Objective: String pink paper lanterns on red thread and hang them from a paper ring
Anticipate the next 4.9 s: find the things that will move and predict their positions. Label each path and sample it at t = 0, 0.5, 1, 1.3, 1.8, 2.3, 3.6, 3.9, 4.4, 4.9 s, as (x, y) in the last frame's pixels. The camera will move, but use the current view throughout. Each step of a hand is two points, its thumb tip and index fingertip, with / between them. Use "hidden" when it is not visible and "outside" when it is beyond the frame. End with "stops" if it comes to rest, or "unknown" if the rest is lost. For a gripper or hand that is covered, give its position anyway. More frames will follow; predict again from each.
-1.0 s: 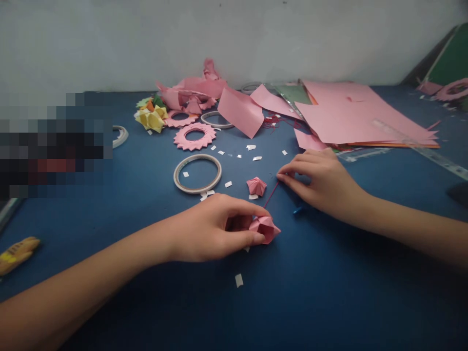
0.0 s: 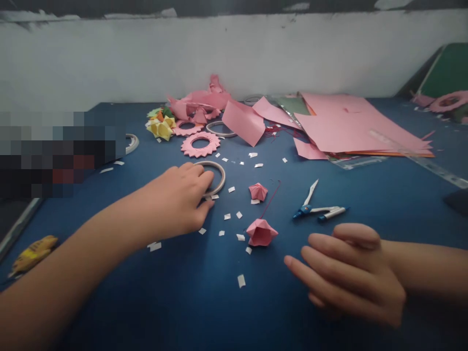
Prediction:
white tape roll: (208, 179) (238, 178) (209, 160) (220, 156) (244, 163) (236, 179) (191, 140) (209, 176) (229, 191) (229, 191)
left hand: (214, 199)/(209, 195) (229, 184)/(232, 191) (229, 194)/(213, 198) (230, 184)/(232, 202) (235, 191)/(243, 199) (248, 195)/(247, 216) (186, 142)/(176, 177) (231, 183)/(221, 196) (264, 207)/(275, 231) (257, 209)/(268, 236)
right hand: (313, 296)/(288, 269) (270, 186)/(263, 173) (232, 158)/(225, 158) (240, 158)/(228, 135) (249, 141)/(242, 135) (247, 168)/(238, 156) unknown

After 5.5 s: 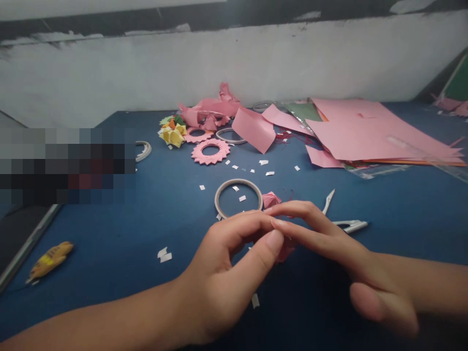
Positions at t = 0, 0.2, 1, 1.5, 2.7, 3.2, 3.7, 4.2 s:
large pink paper lantern: (285, 251) (285, 251) (285, 251) (285, 251) (284, 252) (285, 253) (291, 242) (297, 246)
left hand: (283, 232)/(298, 254) (284, 236)/(298, 255) (278, 224)/(283, 243) (246, 213)/(231, 239) (277, 256)/(283, 265) (278, 254)/(282, 255) (263, 228)/(273, 231) (265, 236)/(276, 248)
right hand: (360, 326)/(271, 231) (360, 318)/(270, 230) (355, 307)/(274, 223) (368, 299)/(293, 212) (291, 305)/(285, 264) (282, 323)/(284, 262) (309, 284)/(290, 258) (309, 256)/(293, 261)

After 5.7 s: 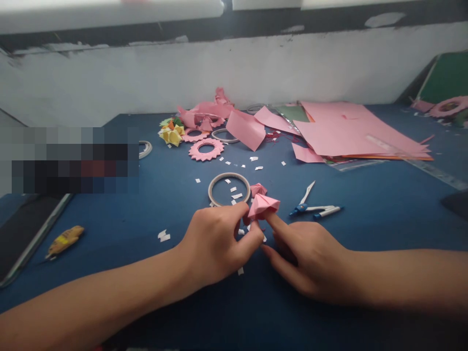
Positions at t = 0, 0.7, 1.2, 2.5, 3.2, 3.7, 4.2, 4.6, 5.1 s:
left hand: (250, 224)/(241, 234) (250, 218)/(253, 223) (252, 214)/(260, 215) (253, 211)/(247, 222) (254, 214)/(251, 225) (252, 216)/(270, 217) (263, 215)/(265, 213) (253, 213)/(263, 211) (253, 211)/(258, 221)

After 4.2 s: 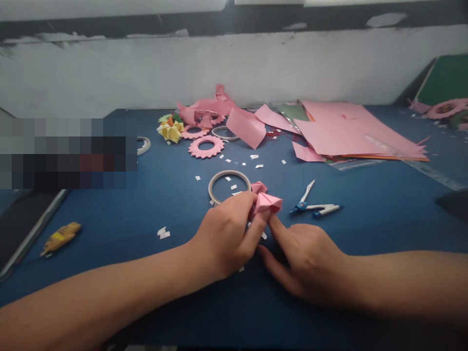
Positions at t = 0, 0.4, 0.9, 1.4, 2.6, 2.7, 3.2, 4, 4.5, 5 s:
large pink paper lantern: (268, 204) (265, 203) (264, 203) (259, 201) (259, 205) (258, 203) stops
left hand: (265, 213)/(266, 211) (254, 211)/(264, 209) (255, 209)/(260, 218) (256, 204)/(261, 212) (256, 207)/(275, 213) (254, 204)/(272, 209) (249, 211)/(259, 208) (255, 211)/(260, 208) (251, 210)/(251, 212) (248, 208)/(250, 214)
right hand: (267, 249)/(261, 217) (268, 249)/(262, 205) (267, 248)/(260, 210) (261, 247)/(257, 204) (275, 226)/(265, 210) (273, 237)/(259, 217) (261, 237)/(255, 209) (260, 239)/(254, 205) (262, 236)/(254, 208) (261, 238)/(255, 210)

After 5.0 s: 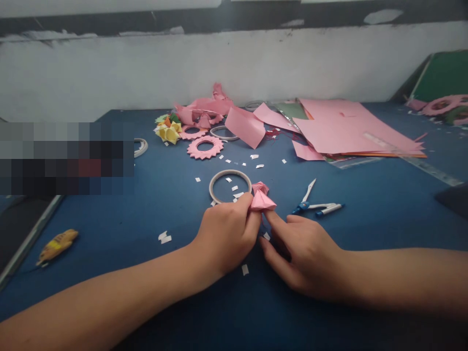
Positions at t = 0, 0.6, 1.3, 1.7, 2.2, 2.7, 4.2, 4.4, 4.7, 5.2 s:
large pink paper lantern: (262, 202) (252, 194) (270, 216) (276, 219) (269, 220) (255, 235) stops
white tape roll: (230, 188) (230, 188) (230, 188) (230, 188) (233, 188) (242, 182) (237, 195) (198, 150) (211, 179) (215, 179)
left hand: (251, 209)/(253, 215) (251, 200)/(256, 218) (267, 218)/(270, 241) (274, 223)/(276, 243) (233, 196)/(237, 199) (240, 197)/(244, 203) (266, 205)/(257, 226) (217, 156)/(201, 183) (235, 185)/(224, 200) (255, 188)/(262, 209)
right hand: (265, 240)/(258, 211) (272, 235)/(265, 210) (270, 235)/(261, 213) (275, 234)/(264, 218) (274, 233)/(263, 218) (275, 214)/(263, 198) (279, 200)/(274, 204) (289, 246)/(295, 256) (294, 216)/(261, 181) (292, 230)/(257, 189)

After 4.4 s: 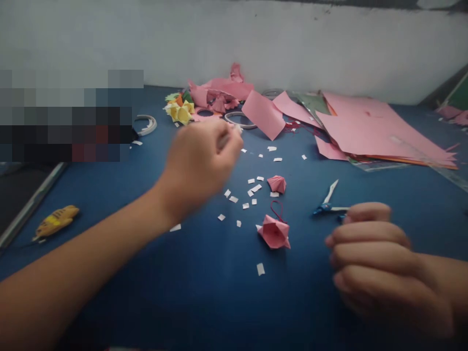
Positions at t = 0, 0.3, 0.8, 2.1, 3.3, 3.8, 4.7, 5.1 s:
white tape roll: (227, 128) (229, 166) (240, 165) stops
small piece of tape: hidden hidden hidden (279, 181) (284, 183) (288, 189) (298, 195) (297, 200)
left hand: (244, 139)/(227, 168) (254, 175)/(240, 190) (288, 180)/(292, 204) (283, 189)/(290, 208) (276, 185)/(284, 186) (276, 190)/(286, 193) (286, 199)/(289, 208) (288, 202)/(290, 210)
right hand: (327, 250)/(332, 262) (338, 217)/(295, 172) (333, 232)/(289, 181) (368, 235)/(287, 189) (315, 230)/(292, 182) (323, 227)/(292, 183) (307, 207)/(303, 186) (304, 205)/(305, 203)

